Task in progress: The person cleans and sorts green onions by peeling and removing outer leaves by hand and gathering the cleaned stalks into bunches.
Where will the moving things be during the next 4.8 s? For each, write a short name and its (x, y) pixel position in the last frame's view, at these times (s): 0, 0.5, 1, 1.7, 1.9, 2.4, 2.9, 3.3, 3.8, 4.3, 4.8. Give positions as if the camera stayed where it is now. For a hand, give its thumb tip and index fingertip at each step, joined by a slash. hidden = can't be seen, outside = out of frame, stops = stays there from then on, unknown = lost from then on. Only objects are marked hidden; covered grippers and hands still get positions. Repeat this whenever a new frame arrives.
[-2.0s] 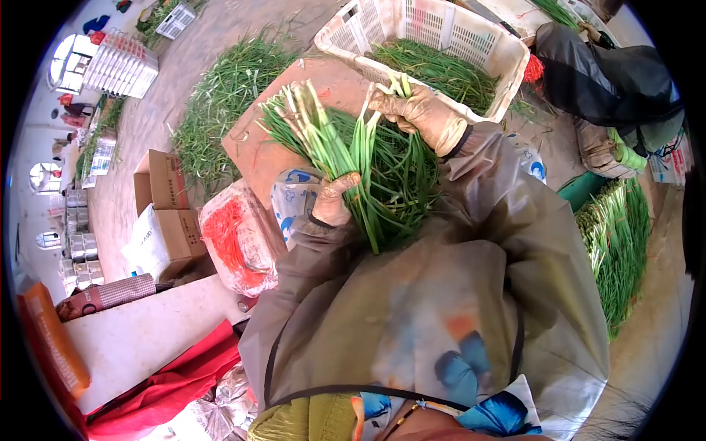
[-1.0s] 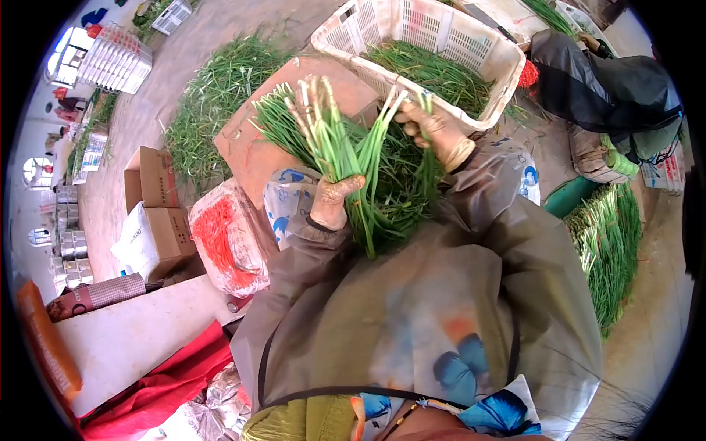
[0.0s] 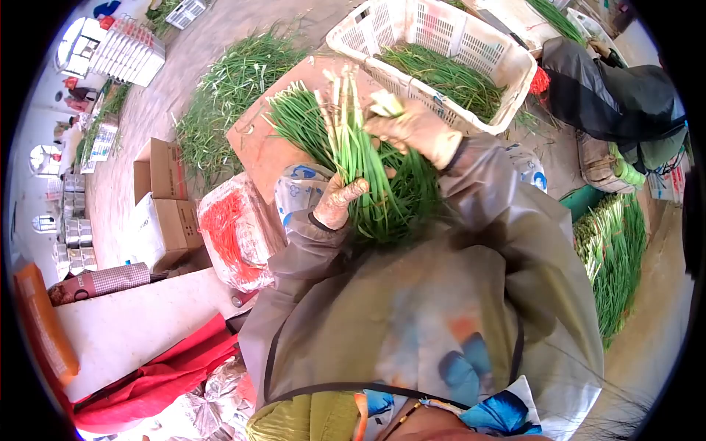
bunch of unpeeled green onions: (359, 163) (360, 164) (337, 161) (330, 144) (342, 154) (338, 152) (364, 152) (340, 147) (356, 145) (349, 153) (330, 149)
bunch of peeled green onions: (404, 138) (400, 123) (432, 121) (406, 151) (423, 147) (443, 138) (411, 155) (405, 164) (412, 162) (430, 155) (402, 167)
left hand: (366, 184)/(369, 147) (373, 186)/(380, 155) (352, 177)/(357, 154) (363, 157)/(359, 143) (370, 172)/(363, 154) (366, 167)/(363, 154) (387, 170)/(382, 155) (368, 159)/(368, 150) (387, 166)/(379, 148) (378, 166)/(370, 155) (356, 157)/(358, 149)
right hand: (373, 122)/(370, 116) (357, 113)/(357, 100) (407, 98)/(412, 90) (374, 141)/(373, 132) (390, 137)/(388, 136) (404, 116)/(409, 102) (378, 122)/(378, 108) (381, 148)/(379, 141) (386, 146)/(383, 140) (399, 124)/(400, 121) (375, 153)/(375, 139)

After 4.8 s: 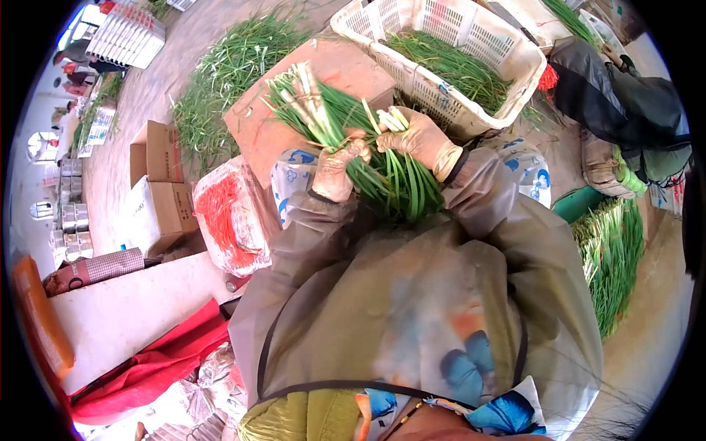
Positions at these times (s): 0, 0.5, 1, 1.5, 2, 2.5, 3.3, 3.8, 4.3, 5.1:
bunch of unpeeled green onions: (331, 135) (348, 137) (333, 133) (353, 142) (369, 142) (355, 139) (343, 140) (319, 158) (354, 136) (355, 152)
bunch of peeled green onions: (406, 157) (409, 167) (430, 159) (466, 131) (411, 150) (408, 157) (408, 159) (429, 156) (443, 142) (453, 125)
left hand: (358, 143)/(360, 135) (379, 151)/(381, 145) (360, 139)/(361, 136) (367, 144)/(375, 125) (381, 152)/(396, 139) (373, 152)/(382, 139) (354, 148)/(361, 149) (326, 140)/(333, 140) (377, 149)/(368, 139) (353, 144)/(373, 129)
right hand: (379, 141)/(379, 126) (387, 160)/(382, 153) (409, 147)/(401, 134) (433, 97)/(424, 94) (377, 131)/(378, 116) (383, 143)/(381, 137) (382, 147)/(381, 142) (397, 136)/(397, 138) (419, 110)/(413, 114) (423, 85)/(418, 85)

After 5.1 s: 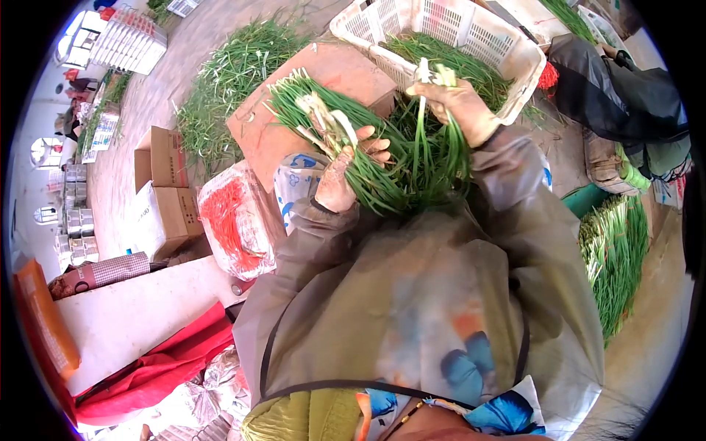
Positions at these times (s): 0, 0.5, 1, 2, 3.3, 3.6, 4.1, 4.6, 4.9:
bunch of unpeeled green onions: (353, 157) (376, 165) (365, 158) (357, 171) (362, 144) (360, 163) (366, 165) (379, 171) (362, 160)
bunch of peeled green onions: (450, 127) (412, 148) (408, 158) (444, 147) (406, 181) (437, 144) (418, 159) (418, 159) (453, 150)
left hand: (350, 148)/(371, 133) (370, 150)/(399, 146) (367, 153)/(378, 151) (360, 155)/(367, 153) (375, 154)/(383, 138) (367, 150)/(384, 139) (379, 157)/(389, 148) (388, 167)/(398, 162) (362, 149)/(365, 142)
right hand: (419, 88)/(415, 88) (378, 122)/(377, 116) (380, 141)/(382, 134) (422, 120)/(417, 117) (388, 175)/(384, 175) (412, 122)/(405, 121) (393, 134)/(395, 132) (394, 135)/(389, 135) (437, 112)/(436, 112)

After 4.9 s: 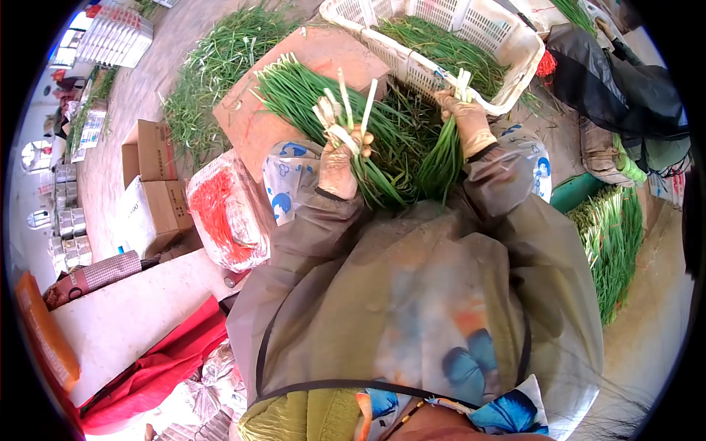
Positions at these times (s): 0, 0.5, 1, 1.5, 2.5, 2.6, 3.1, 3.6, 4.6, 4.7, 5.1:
bunch of unpeeled green onions: (355, 149) (343, 156) (373, 156) (374, 157) (337, 165) (328, 164) (330, 149) (354, 149) (364, 152) (353, 148) (355, 113)
bunch of peeled green onions: (450, 138) (466, 112) (405, 157) (408, 155) (415, 161) (413, 161) (396, 153) (421, 142) (398, 147) (400, 144) (411, 174)
left hand: (355, 137)/(358, 129) (347, 140)/(347, 127) (392, 156)/(390, 131) (377, 143)/(378, 139) (343, 152)/(348, 149) (330, 148)/(335, 145) (325, 138)/(332, 123) (372, 151)/(371, 145) (380, 151)/(380, 144) (369, 144)/(373, 142) (356, 105)/(380, 101)
right hand: (434, 98)/(433, 98) (456, 60)/(454, 60) (376, 137)/(371, 125) (381, 135)/(381, 127) (392, 162)/(392, 143) (391, 161)/(391, 146) (379, 143)/(382, 136) (392, 120)/(393, 116) (377, 124)/(376, 121) (384, 119)/(381, 116) (388, 166)/(384, 166)

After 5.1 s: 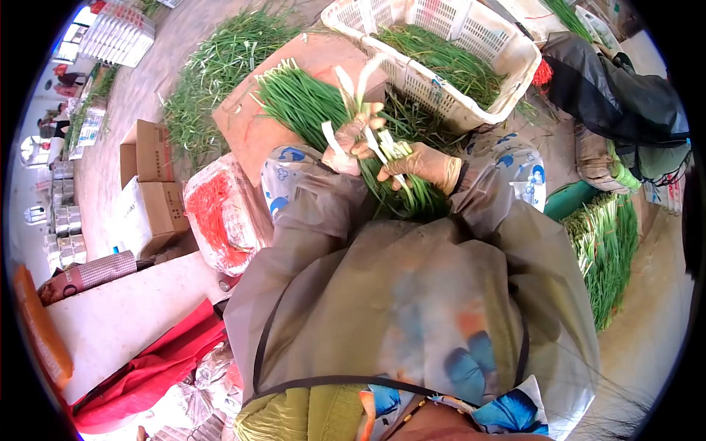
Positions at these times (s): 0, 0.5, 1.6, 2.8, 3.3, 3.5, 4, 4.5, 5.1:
bunch of unpeeled green onions: (355, 119) (357, 141) (383, 154) (366, 134) hidden hidden hidden hidden hidden
bunch of peeled green onions: (408, 180) (466, 159) (416, 158) (430, 157) (504, 100) (515, 69) (382, 134) (377, 153) (302, 102)
left hand: (356, 111)/(380, 108) (360, 120)/(371, 117) (387, 155)/(390, 142) (375, 130)/(375, 131) (375, 130)/(367, 122) (348, 125)/(350, 128) (382, 110)/(398, 97) (375, 125)/(388, 123) (256, 104)/(265, 98)
right hand: (386, 172)/(382, 172) (456, 140)/(447, 137) (400, 130)/(398, 127) (418, 133)/(417, 126) (507, 54)/(500, 50) outside (346, 85)/(345, 71) (331, 88)/(327, 81) (291, 116)/(295, 104)

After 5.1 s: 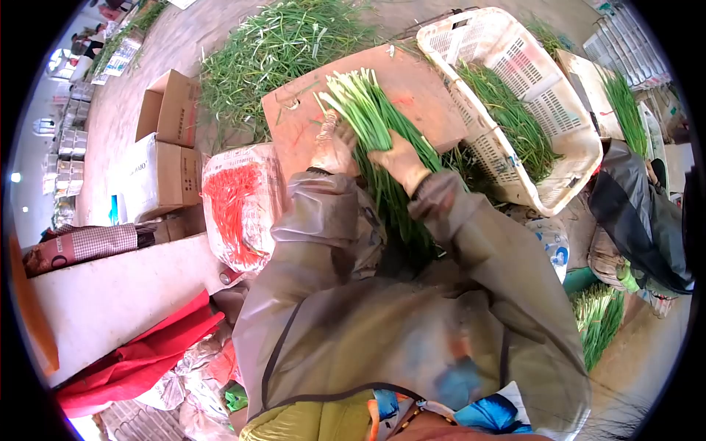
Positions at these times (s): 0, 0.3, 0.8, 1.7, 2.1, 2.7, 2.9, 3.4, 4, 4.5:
bunch of peeled green onions: (375, 130) (377, 116) (370, 126) stops
bunch of unpeeled green onions: hidden hidden hidden hidden hidden (481, 115) (482, 115) (534, 116) (587, 164) (510, 236)
left hand: (328, 118)/(339, 113) (365, 110)/(365, 98) (375, 132)/(380, 113) (376, 128)/(391, 116) (407, 107)/(419, 91) (464, 149)/(473, 138) (468, 153)/(474, 143) (470, 160)/(476, 152) (570, 214)/(559, 131) (482, 280)/(492, 250)
right hand: (370, 154)/(375, 137) (358, 127)/(368, 116) (457, 209)/(460, 204) (456, 238)/(458, 238) (524, 136)/(522, 139) (457, 113)/(464, 105) (453, 112)/(456, 114) (532, 94)/(534, 85) (615, 125)/(613, 108) (551, 192)/(548, 174)

